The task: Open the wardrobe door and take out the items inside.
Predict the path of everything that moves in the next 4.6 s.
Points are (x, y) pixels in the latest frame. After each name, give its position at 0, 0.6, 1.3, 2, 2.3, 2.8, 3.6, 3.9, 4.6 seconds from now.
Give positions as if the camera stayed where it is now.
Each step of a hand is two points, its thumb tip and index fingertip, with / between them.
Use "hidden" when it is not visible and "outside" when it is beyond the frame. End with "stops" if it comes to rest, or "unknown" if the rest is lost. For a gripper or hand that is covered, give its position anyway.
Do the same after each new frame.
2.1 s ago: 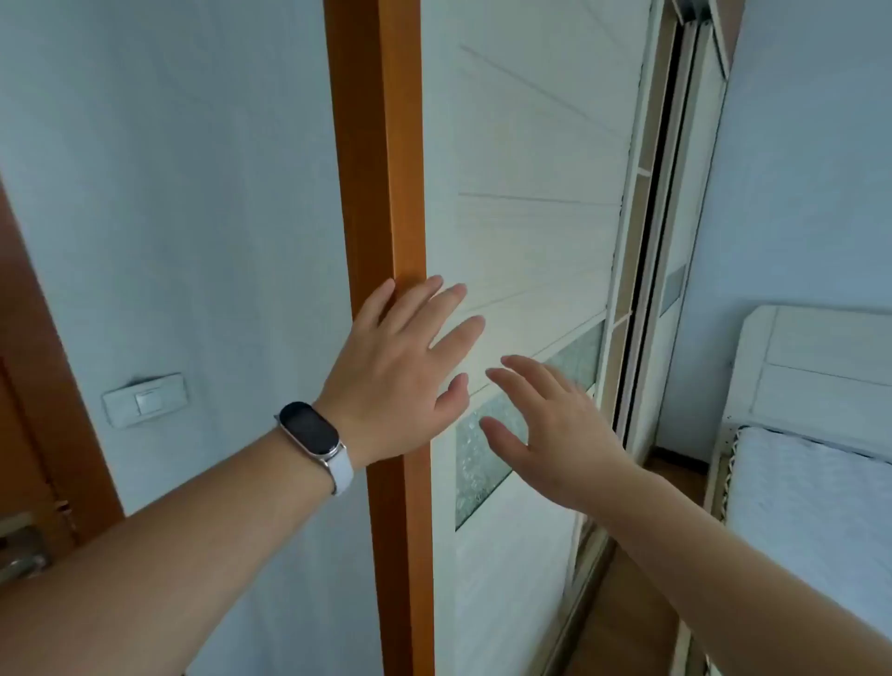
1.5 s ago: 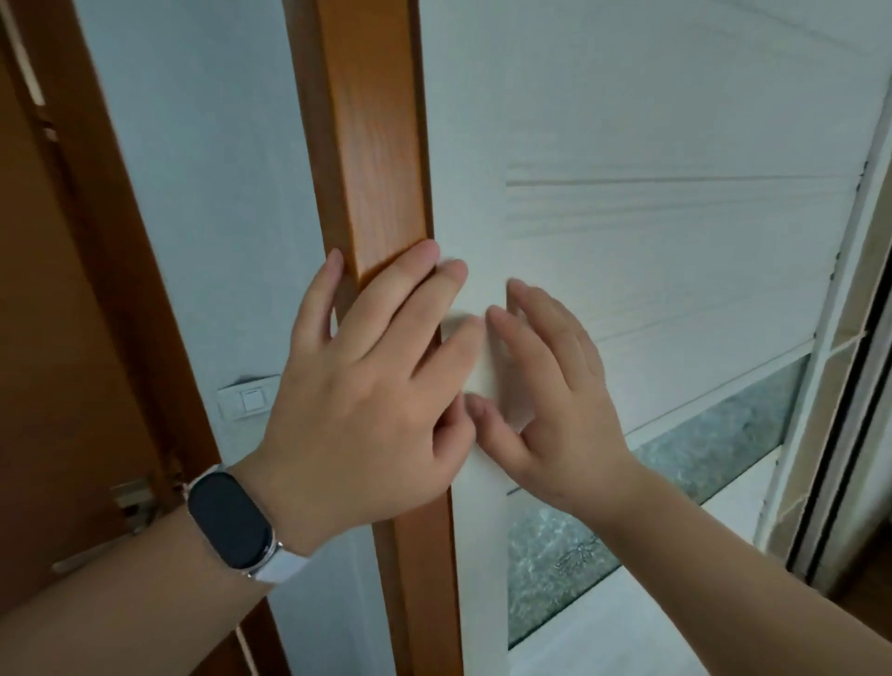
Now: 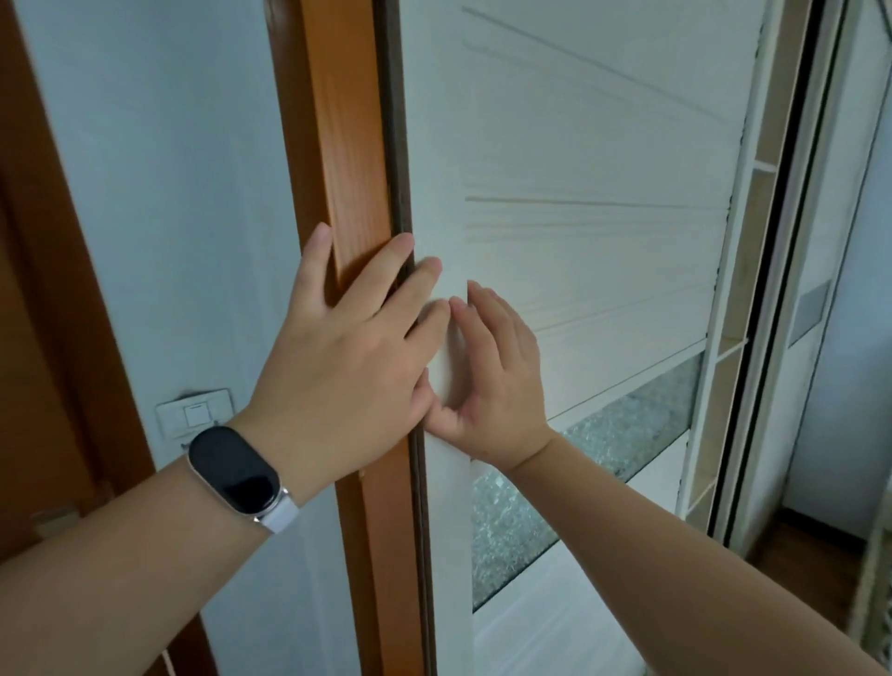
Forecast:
white sliding wardrobe door: (578, 307) (669, 262) (689, 256) (716, 243) (735, 237) (756, 240) (740, 267) stops
left hand: (417, 355)/(417, 296) (527, 300)/(507, 236) (606, 268)/(586, 212) (676, 261)/(663, 215) (701, 260)/(693, 218) (725, 259)/(718, 221) (681, 293)/(683, 269) (600, 359)/(594, 344) (503, 505)/(489, 505)
right hand: (416, 370)/(460, 299) (491, 353)/(529, 289) (581, 330)/(605, 286) (662, 303)/(676, 271) (687, 295)/(699, 266) (714, 286)/(723, 262) (710, 305)/(720, 280) (646, 368)/(648, 349) (548, 484)/(543, 478)

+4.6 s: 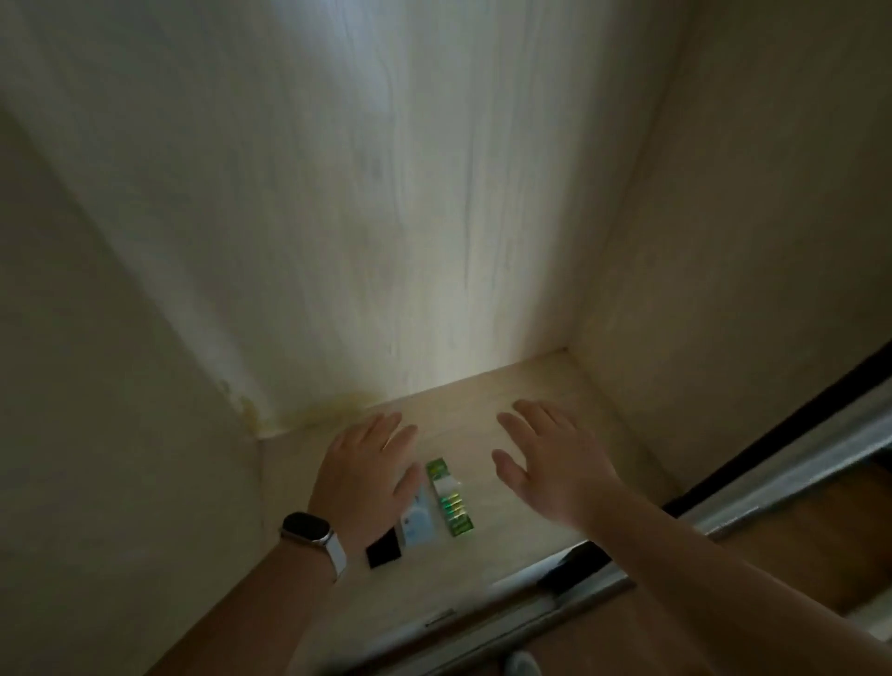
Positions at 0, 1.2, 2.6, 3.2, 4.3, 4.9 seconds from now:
black screwdriver case sleeve: (382, 544) (382, 544) (381, 520) (402, 519) (414, 517) (395, 507)
green battery pack: (449, 496) (449, 496) (441, 488) (447, 487) (441, 487) (430, 475)
left hand: (413, 462)/(406, 442) (386, 547)/(371, 536) (389, 512)/(376, 510) (413, 505)/(398, 511) (419, 503)/(410, 506) (397, 498)/(397, 494)
right hand: (498, 455)/(506, 428) (460, 518)/(467, 502) (445, 518)/(461, 500) (451, 518)/(459, 505) (440, 506)/(440, 507) (432, 493)/(431, 494)

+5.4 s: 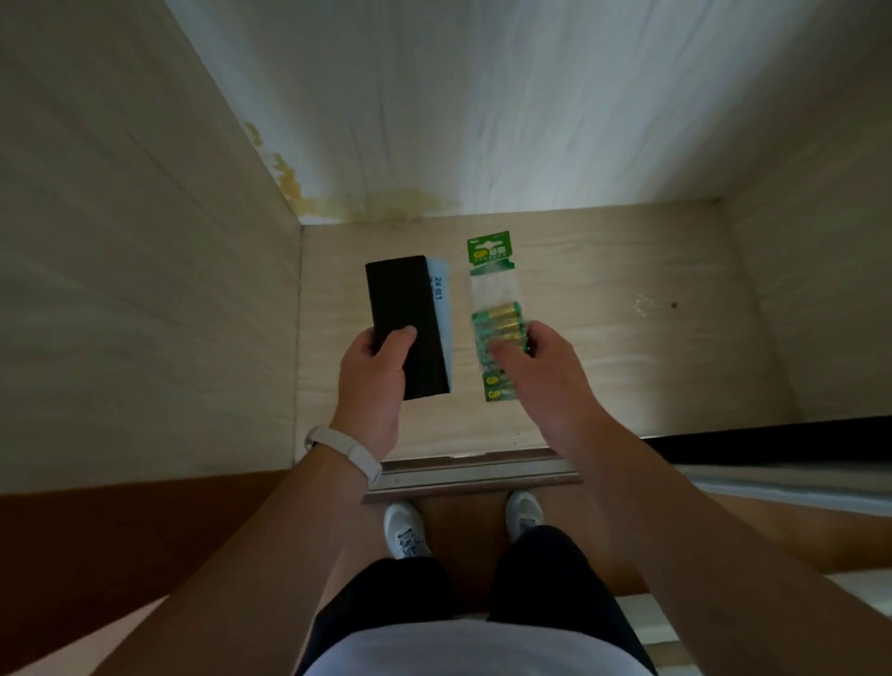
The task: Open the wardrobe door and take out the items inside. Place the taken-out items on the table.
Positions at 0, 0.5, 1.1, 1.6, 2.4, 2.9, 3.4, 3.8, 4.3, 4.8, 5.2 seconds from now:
black screwdriver case sleeve: (407, 328) (370, 350) outside outside hidden hidden hidden hidden hidden hidden hidden
light blue box: (440, 321) (411, 322) outside outside hidden hidden hidden hidden hidden hidden hidden
green battery pack: (496, 315) (480, 264) outside hidden hidden hidden hidden hidden hidden hidden hidden
left hand: (410, 329)/(413, 325) (368, 349)/(377, 345) outside outside unknown
right hand: (495, 344)/(490, 341) (492, 305)/(485, 306) outside outside unknown

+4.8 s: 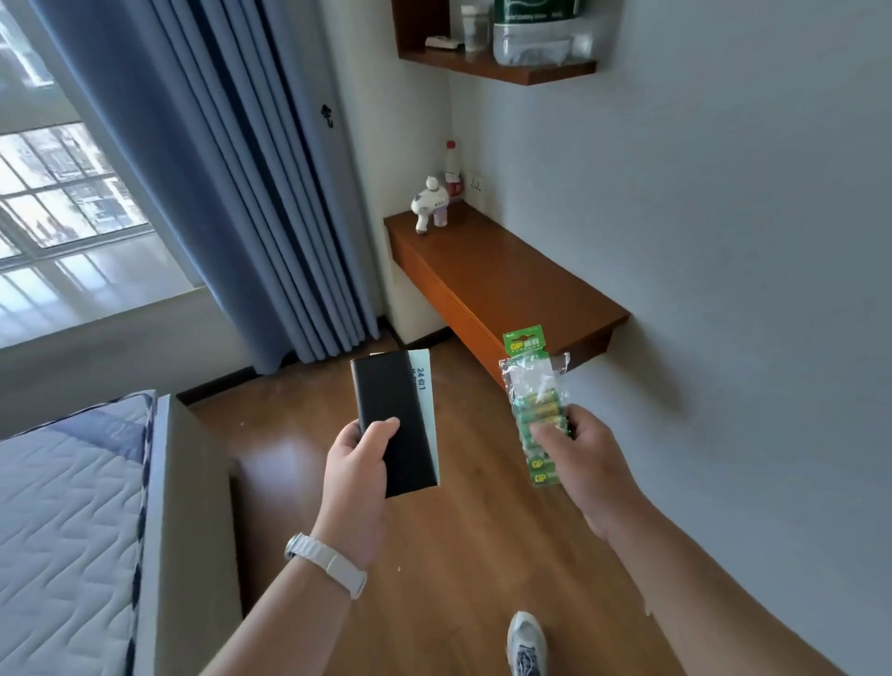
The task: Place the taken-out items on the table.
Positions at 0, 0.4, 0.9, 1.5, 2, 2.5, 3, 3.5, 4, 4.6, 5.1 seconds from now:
black screwdriver case sleeve: (394, 422) (413, 320) (413, 267) (377, 217) (412, 208) (461, 211) (476, 241) (481, 253) (483, 254) (482, 243) (476, 195)
light blue box: (425, 411) (434, 319) (433, 269) (395, 223) (427, 218) (473, 225) (483, 256) (489, 266) stops
green battery pack: (537, 404) (549, 299) (506, 267) (462, 235) (479, 233) (509, 252) (506, 277) (511, 297) (512, 297) (509, 274) (509, 274)
left hand: (395, 422)/(398, 420) (413, 317)/(414, 321) (414, 263)/(417, 270) (375, 213)/(380, 218) (412, 204)/(413, 210) (462, 207)/(461, 213) (478, 238)/(477, 244) (482, 250)/(482, 254) (485, 252)/(483, 252) (480, 239)/(481, 242) (474, 190)/(478, 196)
right hand: (537, 423)/(531, 423) (551, 296)/(547, 295) (497, 255)/(495, 257) (442, 218)/(445, 221) (463, 216)/(464, 218) (493, 232)/(493, 234) (491, 253)/(490, 256) (494, 270)/(501, 282) (499, 274)/(502, 285) (497, 248)/(496, 252) (481, 190)/(476, 200)

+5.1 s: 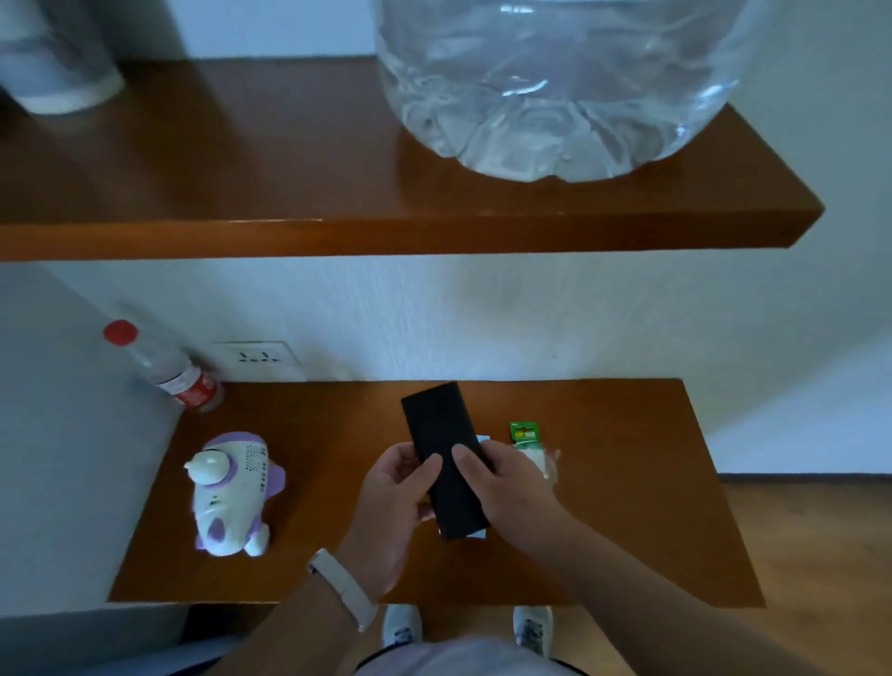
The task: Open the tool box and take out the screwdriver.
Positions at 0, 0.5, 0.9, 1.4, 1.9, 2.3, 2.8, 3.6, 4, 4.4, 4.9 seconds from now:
black screwdriver case sleeve: (446, 459) (391, 463) (373, 464) (366, 455) (368, 465) (352, 435) (356, 423) (397, 470) (478, 480) (592, 492) (604, 485)
black screwdriver bit tray: hidden hidden (339, 392) (327, 380) (326, 385) (294, 371) (295, 356) (298, 359) (368, 404) (468, 463) (513, 489)
left hand: (435, 456)/(443, 452) (361, 442)/(384, 447) (340, 447)/(357, 441) (322, 418)/(348, 427) (328, 431)/(338, 417) (308, 408)/(311, 387) (289, 355)/(304, 352) (266, 320)/(280, 321) (347, 364)/(355, 363) (455, 421)/(459, 424) (497, 446)/(500, 450)
right hand: (455, 446)/(452, 467) (379, 456)/(376, 468) (349, 463)/(347, 466) (342, 431)/(341, 453) (335, 444)/(335, 437) (350, 458)/(359, 481) (357, 456)/(360, 476) (402, 491)/(411, 514) (492, 502)/(509, 528) (605, 514)/(615, 527) (631, 509)/(624, 500)

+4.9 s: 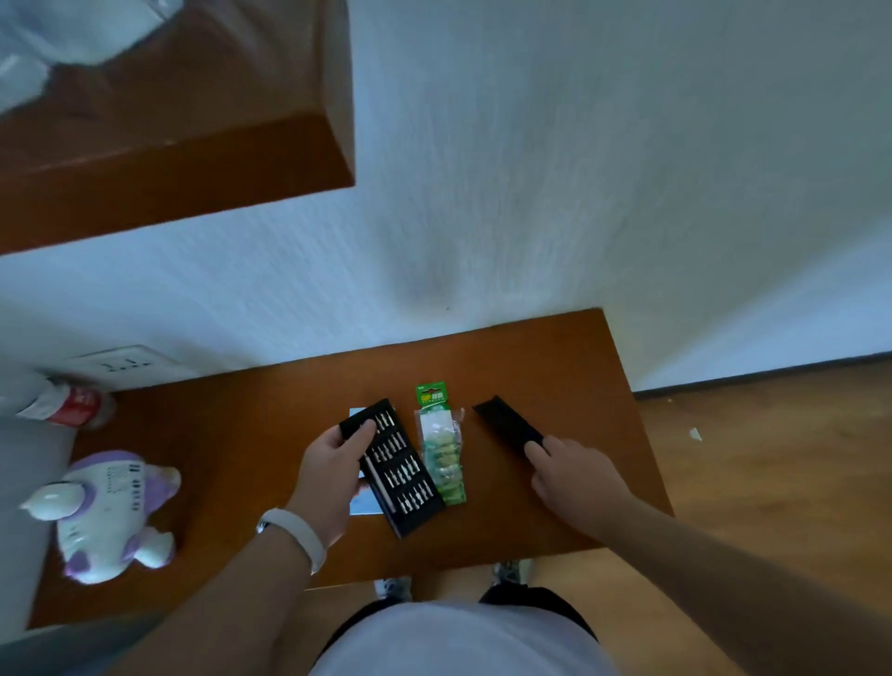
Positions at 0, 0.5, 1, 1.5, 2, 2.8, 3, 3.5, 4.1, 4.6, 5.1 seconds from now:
black screwdriver case sleeve: (519, 436) (521, 442) (540, 428) (540, 428) (540, 428) (540, 428) hidden hidden hidden hidden hidden
black screwdriver bit tray: (393, 467) (417, 468) (392, 457) (217, 498) (28, 550) outside (10, 567) (13, 563) (58, 542) (70, 535) (70, 540)
left hand: (370, 425)/(378, 427) (392, 430)/(398, 430) (360, 409)/(375, 404) (204, 475)/(207, 437) (40, 538)/(24, 484) (15, 546)/outside (34, 553)/(20, 500) (42, 551)/(35, 495) (73, 536)/(78, 484) (88, 523)/(93, 475) (87, 528)/(92, 484)
right hand: (530, 464)/(526, 453) (530, 468)/(534, 459) (430, 433)/(432, 450) (229, 460)/(222, 454) (3, 539)/(28, 508) outside outside/(10, 526) outside/(10, 521) (15, 522)/(71, 510) (27, 518)/(72, 500) (47, 517)/(87, 510)

